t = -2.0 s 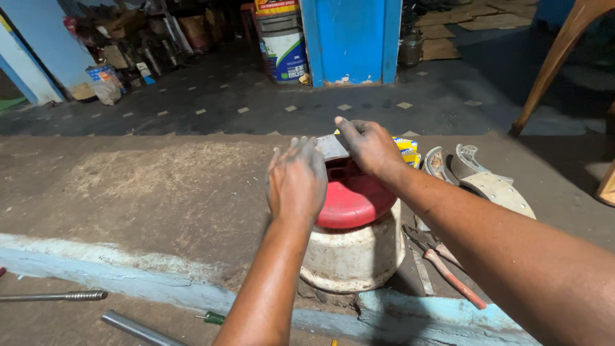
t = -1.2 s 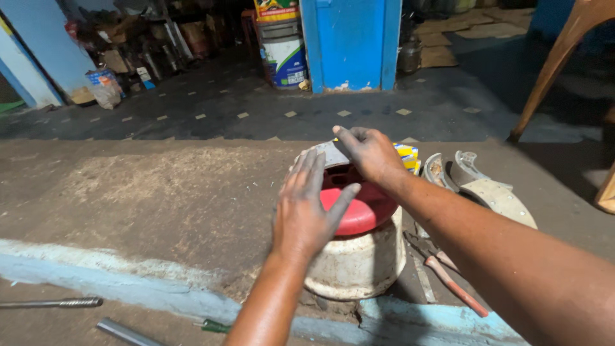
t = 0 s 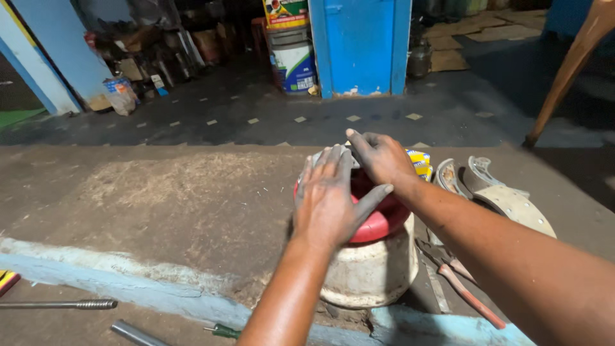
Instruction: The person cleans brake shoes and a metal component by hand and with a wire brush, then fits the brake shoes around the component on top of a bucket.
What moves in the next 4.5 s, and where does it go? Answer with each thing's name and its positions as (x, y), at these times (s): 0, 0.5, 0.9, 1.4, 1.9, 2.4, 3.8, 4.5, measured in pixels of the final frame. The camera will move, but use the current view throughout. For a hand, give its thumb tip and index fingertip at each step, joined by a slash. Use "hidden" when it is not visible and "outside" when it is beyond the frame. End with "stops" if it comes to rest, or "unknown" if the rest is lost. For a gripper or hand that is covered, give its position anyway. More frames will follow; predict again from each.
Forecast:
curved grey metal brake shoe: (344, 160) (339, 152) (339, 153) (331, 152) (336, 150) (335, 151) stops
left hand: (385, 184)/(335, 145) (347, 159)/(331, 139) (331, 157)/(329, 148) (320, 157)/(319, 156) (327, 152)/(326, 149) (346, 160)/(332, 143) (335, 158)/(336, 149) (321, 160)/(320, 153)

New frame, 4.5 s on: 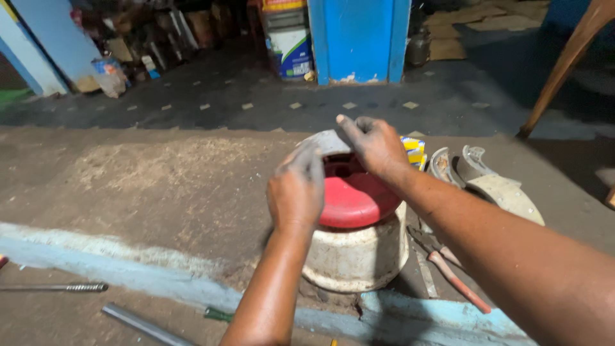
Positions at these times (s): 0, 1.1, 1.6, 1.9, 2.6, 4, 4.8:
left hand: (316, 149)/(315, 143) (294, 161)/(293, 156) (295, 156)/(296, 154) (299, 154)/(300, 152) (314, 150)/(313, 147) (328, 149)/(328, 147) (333, 143)/(332, 137)

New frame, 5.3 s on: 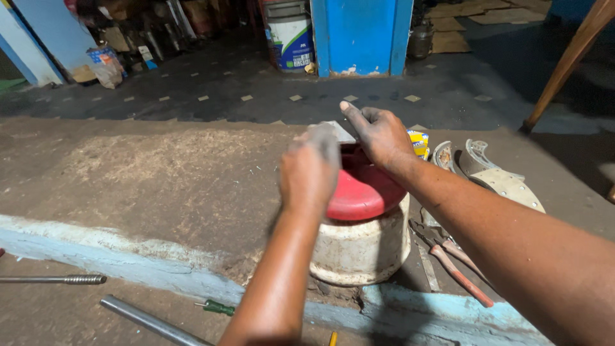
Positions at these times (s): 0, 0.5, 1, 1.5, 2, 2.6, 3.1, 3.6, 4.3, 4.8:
curved grey metal brake shoe: (338, 134) (334, 135) (333, 135) (329, 140) (328, 138) (331, 141) (330, 140) (337, 141) (347, 154) (332, 167)
left hand: (332, 137)/(330, 134) (329, 130)/(326, 136) (335, 135)/(335, 127) (312, 140)/(310, 135) (329, 150)/(331, 140) (310, 135)/(310, 134) (305, 140)/(307, 133) (292, 149)/(296, 149) (311, 146)/(310, 148) (306, 138)/(311, 151)
right hand: (344, 106)/(354, 134) (342, 104)/(353, 130) (341, 105)/(355, 136) (342, 109)/(355, 138) (341, 110)/(353, 135) (342, 111)/(356, 140) (342, 109)/(355, 137) (359, 147)/(361, 140) (367, 163)/(363, 141) (315, 150)/(314, 142)

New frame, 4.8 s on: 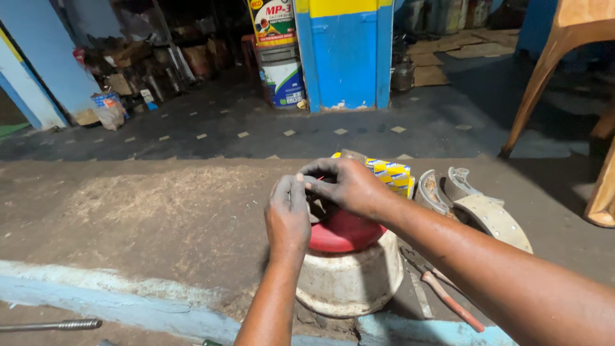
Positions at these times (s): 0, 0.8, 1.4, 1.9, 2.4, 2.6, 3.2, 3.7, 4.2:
curved grey metal brake shoe: (323, 200) (327, 191) (323, 194) (329, 191) (332, 185) (327, 195) (328, 192) (330, 188) (327, 193)
left hand: (298, 176)/(304, 187) (324, 204)/(310, 188) (319, 207)/(306, 189) (317, 206)/(309, 188) (320, 200)/(311, 184) (324, 205)/(309, 188) stops
right hand: (306, 185)/(305, 178) (349, 186)/(329, 170) (348, 204)/(331, 176) (317, 201)/(307, 185) (311, 192)/(306, 183) (345, 186)/(329, 171) (317, 201)/(305, 183) (324, 204)/(311, 189) (342, 202)/(322, 180)

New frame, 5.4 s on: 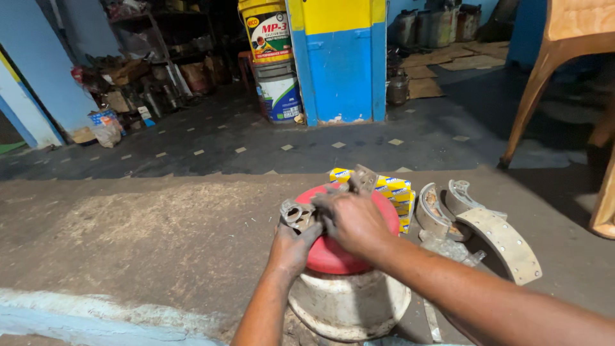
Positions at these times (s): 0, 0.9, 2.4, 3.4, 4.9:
right hand: (335, 217)/(319, 202) (345, 219)/(329, 201) (318, 223)/(305, 202) (320, 224)/(307, 207) (314, 222)/(303, 206)

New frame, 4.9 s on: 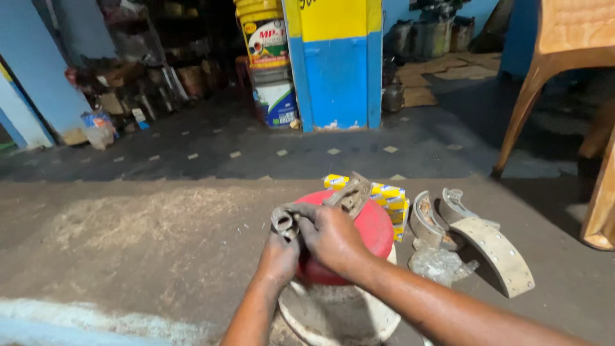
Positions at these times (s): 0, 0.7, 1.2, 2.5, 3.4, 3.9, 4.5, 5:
curved grey metal brake shoe: (321, 213) (317, 216) (315, 218) (318, 223) stops
left hand: (304, 228)/(302, 210) (309, 229)/(302, 210) (306, 224)/(292, 202) (320, 236)/(297, 214) (323, 236)/(296, 216) (326, 234)/(300, 213) (323, 233)/(303, 215) (321, 234)/(299, 214)
right hand: (305, 229)/(294, 212) (331, 227)/(319, 199) (336, 206)/(324, 194) (360, 226)/(343, 206) (360, 221)/(339, 203) (353, 221)/(336, 203) (339, 233)/(323, 215) (350, 217)/(336, 199)

